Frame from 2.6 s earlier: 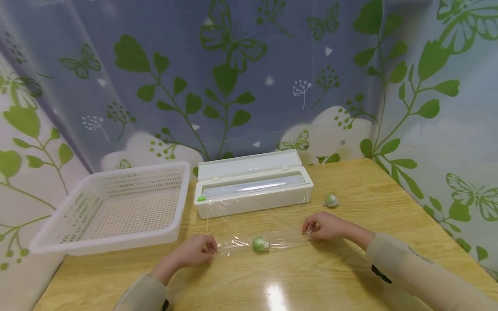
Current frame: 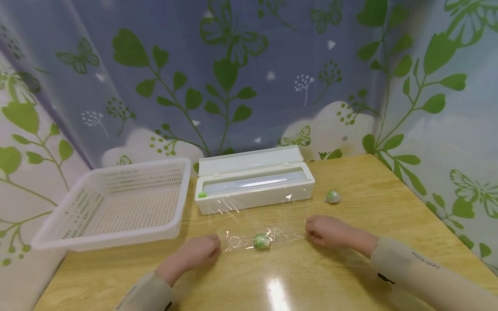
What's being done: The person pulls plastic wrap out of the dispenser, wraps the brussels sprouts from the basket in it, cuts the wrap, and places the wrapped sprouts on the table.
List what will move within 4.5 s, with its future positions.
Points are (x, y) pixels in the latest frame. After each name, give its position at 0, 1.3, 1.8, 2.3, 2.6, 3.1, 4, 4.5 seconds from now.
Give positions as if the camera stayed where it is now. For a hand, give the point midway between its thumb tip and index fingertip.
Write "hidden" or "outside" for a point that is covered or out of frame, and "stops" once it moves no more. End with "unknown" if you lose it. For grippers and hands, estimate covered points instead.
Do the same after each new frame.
green brussels sprout: (261, 242) (258, 226) stops
clear plastic wrap sheet: (261, 231) (259, 223) (259, 223) (257, 222) (232, 222) stops
left hand: (217, 248) (217, 230) (217, 235) (220, 210) (215, 193) (210, 190) stops
right hand: (308, 233) (302, 219) (302, 221) (299, 218) (293, 217) (285, 219) (248, 195) (225, 189)

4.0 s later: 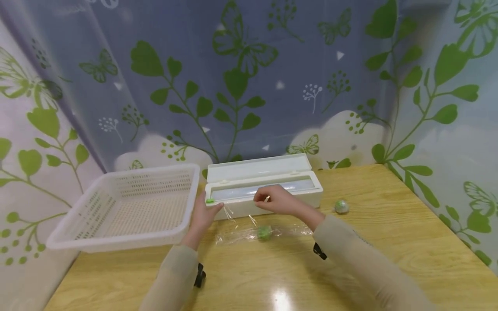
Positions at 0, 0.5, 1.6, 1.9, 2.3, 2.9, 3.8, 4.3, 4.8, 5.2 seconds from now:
green slide cutter: (210, 200) (210, 200) (208, 202) (208, 202) (209, 202) (215, 200) (229, 199) (229, 199) (235, 199) (249, 196)
right hand: (255, 202) (233, 196) (209, 199) (211, 199) (214, 199) (217, 199) (227, 197) (228, 197) (235, 197) (248, 195)

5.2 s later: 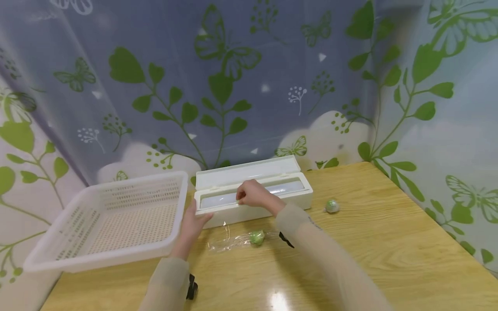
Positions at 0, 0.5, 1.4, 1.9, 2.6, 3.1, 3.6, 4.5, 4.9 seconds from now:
green slide cutter: (239, 201) (249, 200) (271, 195) (280, 193) (289, 191) (299, 190) (301, 189) stops
right hand: (239, 200) (248, 198) (268, 195) (278, 193) (287, 191) (295, 190) (298, 189) (300, 189) (293, 195)

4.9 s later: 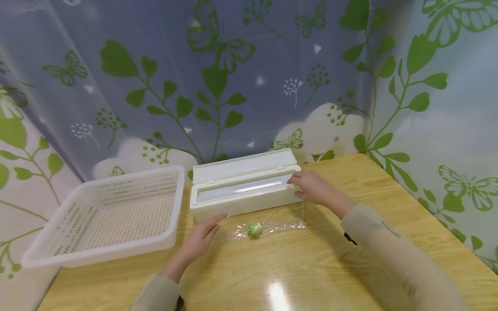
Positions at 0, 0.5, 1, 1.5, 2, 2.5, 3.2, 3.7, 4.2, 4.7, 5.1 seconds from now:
green brussels sprout: (255, 230) (255, 230) (255, 230) (254, 230) (255, 231) (256, 221) (253, 240) (260, 247) (260, 248) (262, 247) (261, 244)
clear plastic wrap sheet: (257, 227) (257, 227) (257, 230) (254, 229) (255, 231) (256, 221) (255, 242) (260, 247) stops
left hand: (225, 218) (221, 231) (221, 238) (213, 241) (217, 241) (214, 222) (232, 195) (255, 196) (252, 196) (251, 248) (255, 246)
right hand: (289, 188) (289, 199) (295, 211) (290, 213) (292, 218) (298, 215) (281, 283) (265, 298) (260, 293) (277, 243) (274, 242)

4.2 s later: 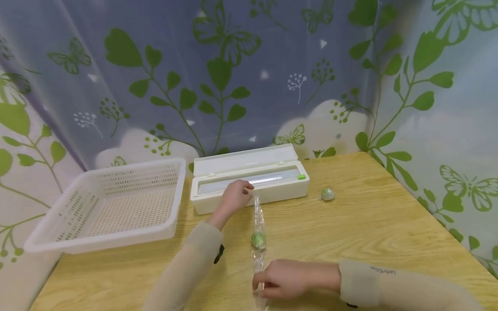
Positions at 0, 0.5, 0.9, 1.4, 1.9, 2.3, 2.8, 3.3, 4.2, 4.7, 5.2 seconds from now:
green brussels sprout: (258, 241) (260, 239) (260, 237) (262, 230) (259, 234) (259, 231) (259, 234) (262, 234) (261, 241) (260, 245) (257, 240)
clear plastic wrap sheet: (258, 243) (260, 244) (258, 243) (258, 238) (256, 240) (256, 235) (256, 237) (262, 223) (258, 233) (258, 235) (254, 238)
left hand: (252, 190) (250, 241) (254, 239) (257, 230) (257, 227) (257, 227) (257, 228) (260, 228) (263, 237) (258, 237) (255, 232)
right hand: (258, 284) (276, 237) (273, 236) (268, 233) (262, 232) (262, 228) (261, 229) (265, 226) (263, 231) (262, 236) (259, 231)

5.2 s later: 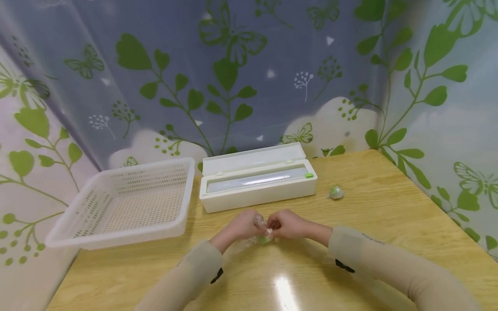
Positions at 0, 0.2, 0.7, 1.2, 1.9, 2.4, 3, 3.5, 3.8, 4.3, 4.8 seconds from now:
clear plastic wrap sheet: (262, 236) (259, 238) (259, 239) (258, 240) (257, 237) (258, 237) (255, 235) (256, 235) (256, 235) (253, 238) (252, 237)
left hand: (263, 230) (263, 230) (266, 227) (262, 224) (258, 222) (261, 224) (257, 220) (257, 219) (256, 216) (258, 220) (259, 220)
right hand: (267, 229) (267, 229) (268, 230) (264, 226) (264, 221) (266, 224) (261, 219) (263, 220) (261, 216) (260, 222) (262, 225)

